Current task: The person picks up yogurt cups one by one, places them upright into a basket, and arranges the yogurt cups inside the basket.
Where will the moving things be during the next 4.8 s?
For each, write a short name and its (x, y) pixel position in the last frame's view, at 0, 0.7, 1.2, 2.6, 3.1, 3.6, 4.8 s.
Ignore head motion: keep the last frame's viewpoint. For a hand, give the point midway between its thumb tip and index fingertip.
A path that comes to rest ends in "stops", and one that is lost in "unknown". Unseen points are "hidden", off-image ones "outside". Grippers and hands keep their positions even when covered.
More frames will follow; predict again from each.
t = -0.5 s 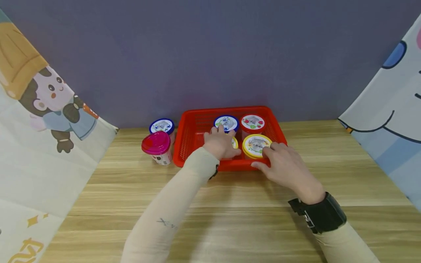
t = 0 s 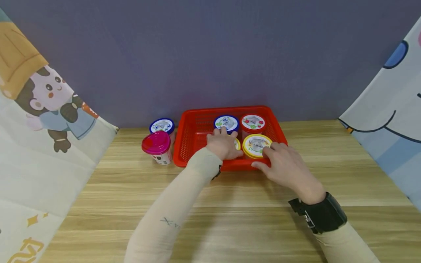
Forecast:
left hand: (242, 144) (244, 145) (244, 145) (240, 132) (227, 132) (217, 128) (190, 129)

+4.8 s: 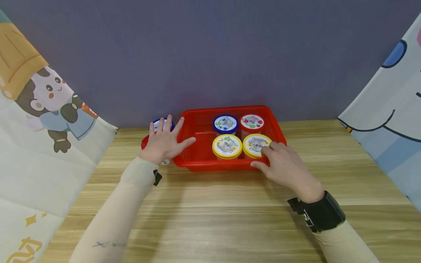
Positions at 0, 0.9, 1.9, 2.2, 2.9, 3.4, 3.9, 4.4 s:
pink-lidded yogurt cup: (157, 148) (157, 148) (161, 148) (160, 148) (158, 150) (157, 149) (156, 146) (155, 139)
left hand: (189, 128) (174, 132) (168, 135) (166, 135) (165, 139) (167, 135) (164, 133) (162, 126)

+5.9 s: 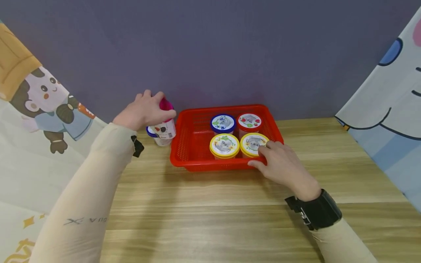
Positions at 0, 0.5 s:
pink-lidded yogurt cup: (164, 121) (173, 116)
left hand: (169, 104) (177, 100)

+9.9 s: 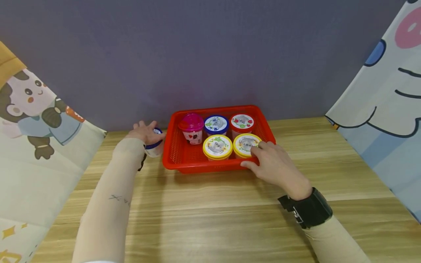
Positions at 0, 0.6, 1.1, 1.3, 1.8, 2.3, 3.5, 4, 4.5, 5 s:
blue-lidded yogurt cup: (153, 143) (152, 145) (153, 142) (153, 141) (153, 137) (150, 135) (166, 129) (175, 128) (181, 130) (186, 134)
left hand: (162, 128) (161, 129) (159, 128) (158, 128) (157, 124) (156, 119) (168, 111) (179, 111) (186, 116) (193, 123)

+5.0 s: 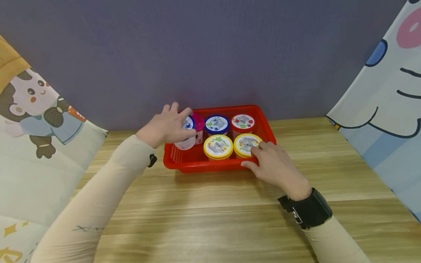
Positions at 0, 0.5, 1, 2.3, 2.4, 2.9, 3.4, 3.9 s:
blue-lidded yogurt cup: (184, 132) (188, 139) (191, 143) (192, 149) stops
left hand: (194, 123) (199, 130) (201, 135) (203, 144) stops

